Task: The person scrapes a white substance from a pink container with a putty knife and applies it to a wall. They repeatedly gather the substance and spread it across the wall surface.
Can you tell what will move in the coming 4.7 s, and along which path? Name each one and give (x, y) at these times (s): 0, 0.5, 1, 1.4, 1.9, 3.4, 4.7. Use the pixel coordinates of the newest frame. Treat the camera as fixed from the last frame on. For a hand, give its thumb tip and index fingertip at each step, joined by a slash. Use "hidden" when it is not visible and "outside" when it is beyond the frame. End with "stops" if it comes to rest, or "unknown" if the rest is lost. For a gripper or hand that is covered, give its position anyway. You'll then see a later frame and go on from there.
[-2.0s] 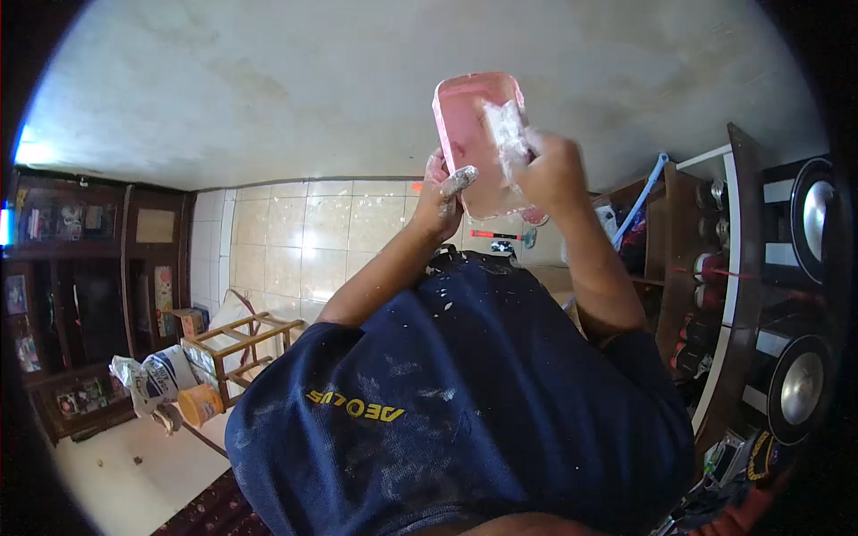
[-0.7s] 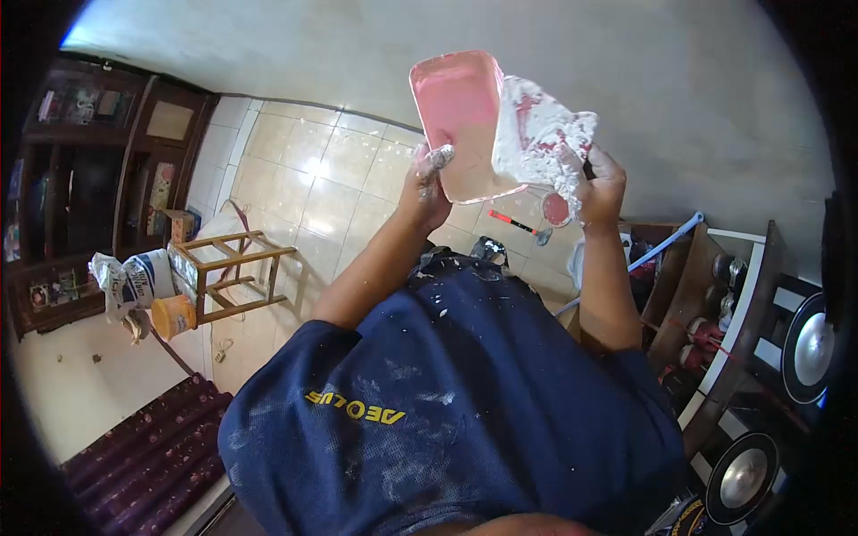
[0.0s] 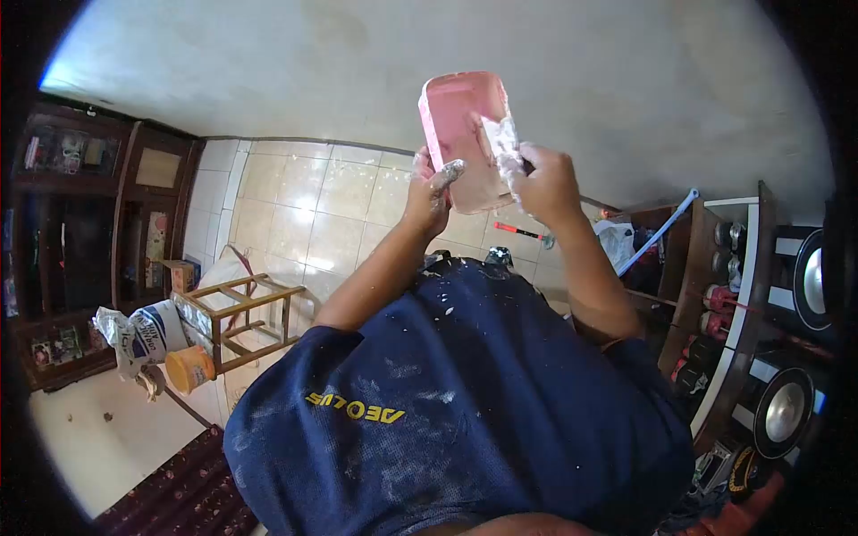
pink plastic container: (469, 141) (394, 143) (363, 155) (353, 159) (354, 157) (358, 166) (348, 174)
plaster-covered putty knife: (503, 145) (429, 137) (368, 179) (361, 161) (363, 164) (373, 165) (347, 170)
left hand: (460, 168)/(446, 141) (381, 168)/(381, 147) (347, 181)/(355, 156) (343, 185)/(347, 163) (350, 187)/(345, 159) (351, 195)/(348, 167) (334, 205)/(339, 172)
right hand: (511, 163)/(516, 160) (436, 156)/(446, 164) (381, 186)/(391, 184) (368, 177)/(379, 176) (363, 178)/(375, 173) (375, 185)/(388, 185) (355, 190)/(361, 181)

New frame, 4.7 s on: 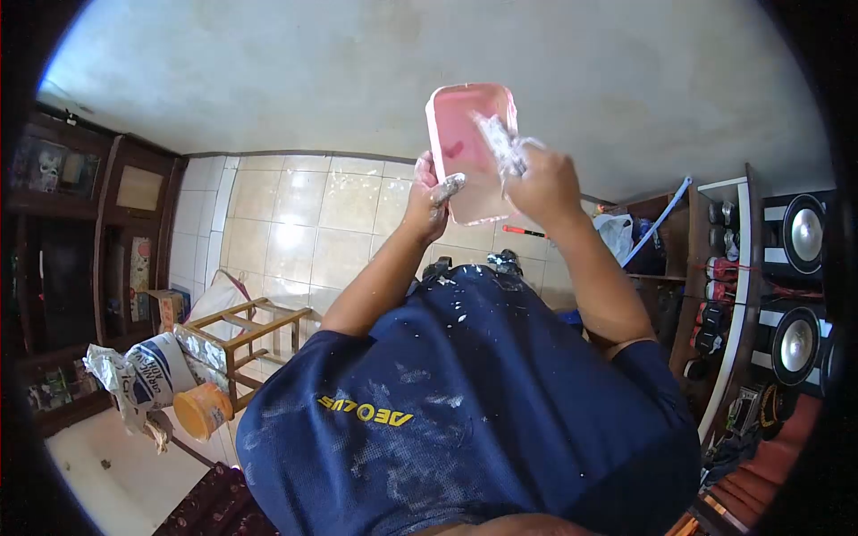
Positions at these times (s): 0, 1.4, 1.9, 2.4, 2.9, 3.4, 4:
pink plastic container: (473, 151) (442, 150) (435, 148) (432, 152) (412, 158) (392, 123) (371, 110)
plaster-covered putty knife: (499, 143) (492, 147) (506, 143) (519, 178) (466, 184) (436, 154) (402, 124)
left hand: (464, 182)/(453, 150) (444, 183)/(417, 155) (429, 174)/(415, 155) (429, 172)/(415, 159) (409, 178)/(394, 168) (387, 143)/(378, 135) (365, 122)/(379, 123)
right hand: (510, 163)/(514, 155) (493, 166)/(505, 168) (523, 159)/(526, 157) (526, 205)/(531, 200) (491, 191)/(474, 186) (457, 154)/(450, 151) (418, 122)/(423, 118)

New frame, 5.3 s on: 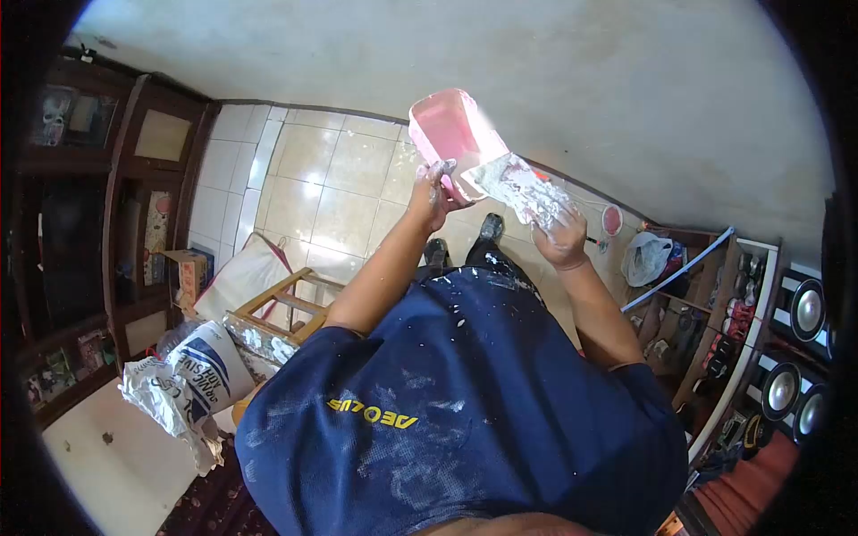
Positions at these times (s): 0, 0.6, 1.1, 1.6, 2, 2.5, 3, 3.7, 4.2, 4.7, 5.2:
pink plastic container: (457, 143) (428, 124) (444, 137) (447, 144) (451, 151) (439, 152) (415, 150) (358, 92) (311, 52) (219, 77) (202, 82)
plaster-covered putty knife: (519, 190) (550, 187) (488, 156) (489, 169) (485, 175) (494, 157) (438, 153) (368, 80) (318, 41) (203, 60) (185, 87)
left hand: (447, 159)/(456, 157) (416, 144)/(424, 136) (433, 163)/(425, 144) (442, 172)/(427, 150) (444, 180)/(428, 154) (437, 191)/(421, 162) (423, 190)/(398, 156) (353, 120)/(344, 103) (304, 74)/(299, 63) (209, 95)/(216, 85) (190, 100)/(197, 90)
right hand: (539, 216)/(530, 201) (563, 208)/(559, 194) (511, 171)/(511, 158) (511, 180)/(510, 162) (509, 181)/(509, 160) (503, 164)/(501, 147) (447, 163)/(454, 156) (377, 91)/(371, 77) (319, 48)/(315, 39) (207, 69)/(209, 62) (187, 93)/(190, 87)

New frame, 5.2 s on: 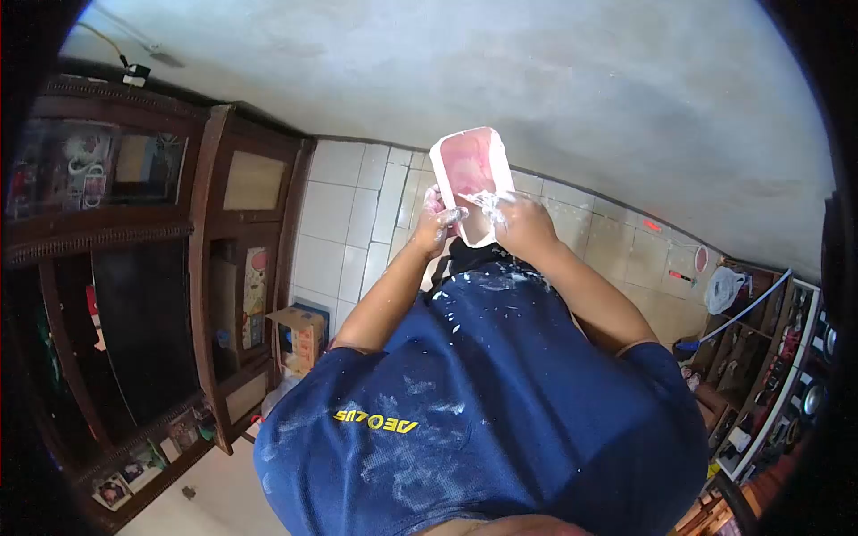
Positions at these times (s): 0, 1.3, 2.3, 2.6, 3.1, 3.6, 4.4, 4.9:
pink plastic container: (473, 182) (341, 130) (316, 171) (332, 176) (417, 165) (517, 172) (472, 182) (472, 185)
plaster-covered putty knife: (484, 202) (356, 137) (333, 196) (342, 211) (425, 211) (556, 196) (552, 169) (554, 169)
left hand: (462, 211)/(452, 188) (321, 143)/(333, 130) (305, 191)/(306, 175) (317, 193)/(323, 179) (399, 181)/(405, 177) (501, 173)/(510, 175) (460, 179)/(465, 181) (462, 181)/(465, 182)
right hand: (500, 218)/(492, 204) (366, 144)/(375, 132) (348, 197)/(350, 201) (356, 221)/(357, 217) (435, 230)/(443, 217) (566, 207)/(563, 194) (554, 173)/(553, 169) (557, 173)/(555, 171)

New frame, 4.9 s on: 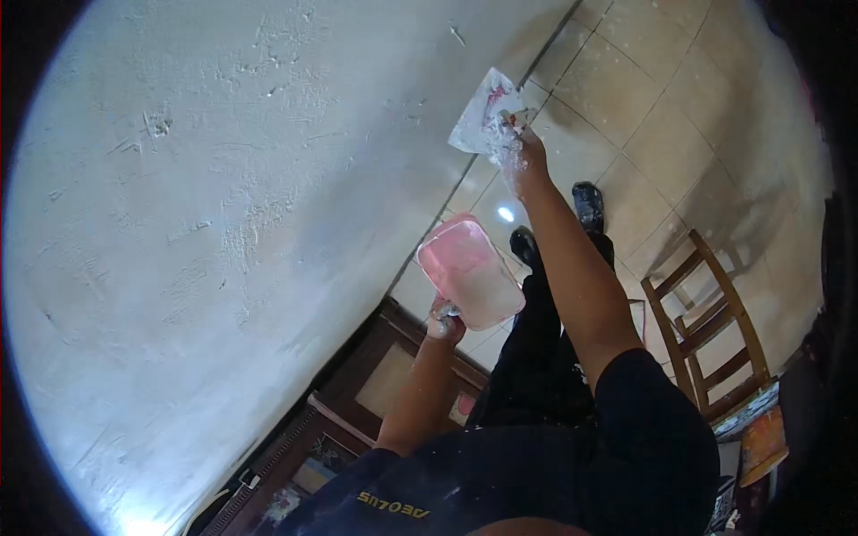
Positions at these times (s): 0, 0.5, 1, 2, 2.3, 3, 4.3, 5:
pink plastic container: (469, 272) (480, 273) (488, 266) (487, 265) (479, 269) (468, 277) stops
plaster-covered putty knife: (492, 118) (499, 108) (503, 109) (484, 131) (441, 99) (484, 151) (438, 135) (493, 154)
left hand: (454, 301)/(462, 272) (464, 302)/(470, 270) (471, 295)/(479, 259) (467, 284)/(475, 265) (465, 288)/(472, 265) (452, 300)/(461, 278) (457, 296)/(463, 272) (459, 300)/(462, 271)
right hand: (503, 119)/(497, 114) (511, 110)/(506, 104) (513, 106)/(511, 103) (494, 135)/(488, 129) (451, 101)/(445, 95) (493, 162)/(489, 157) (457, 145)/(450, 142) (503, 159)/(504, 160)

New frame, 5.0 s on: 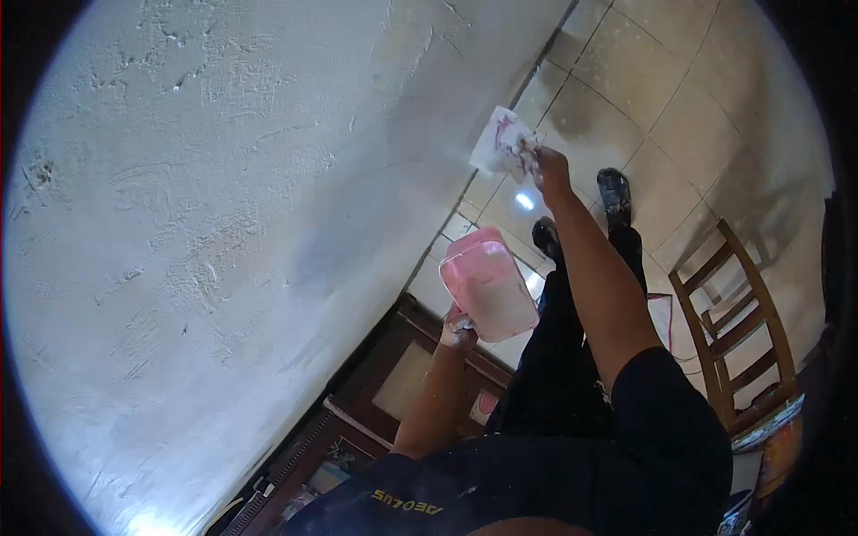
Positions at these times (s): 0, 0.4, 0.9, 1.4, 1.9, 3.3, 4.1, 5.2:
pink plastic container: (488, 284) (492, 280) (504, 270) (518, 256) (546, 226) (478, 281) (462, 291) (460, 264)
plaster-covered putty knife: (507, 143) (468, 58) (453, 83) (496, 14) outside (475, 119) (468, 156) (527, 323)
left hand: (472, 316)/(476, 279) (477, 312)/(484, 278) (486, 292)/(496, 265) (504, 285)/(505, 253) (536, 261)/(533, 224) (465, 312)/(471, 279) (447, 316)/(456, 291) (459, 304)/(469, 268)
right hand: (519, 149)/(520, 150) (490, 68)/(481, 67) (483, 97)/(477, 88) (526, 20)/(516, 21) (514, 5)/(506, 2) (499, 133)/(494, 125) (483, 162)/(484, 161) (558, 328)/(559, 298)

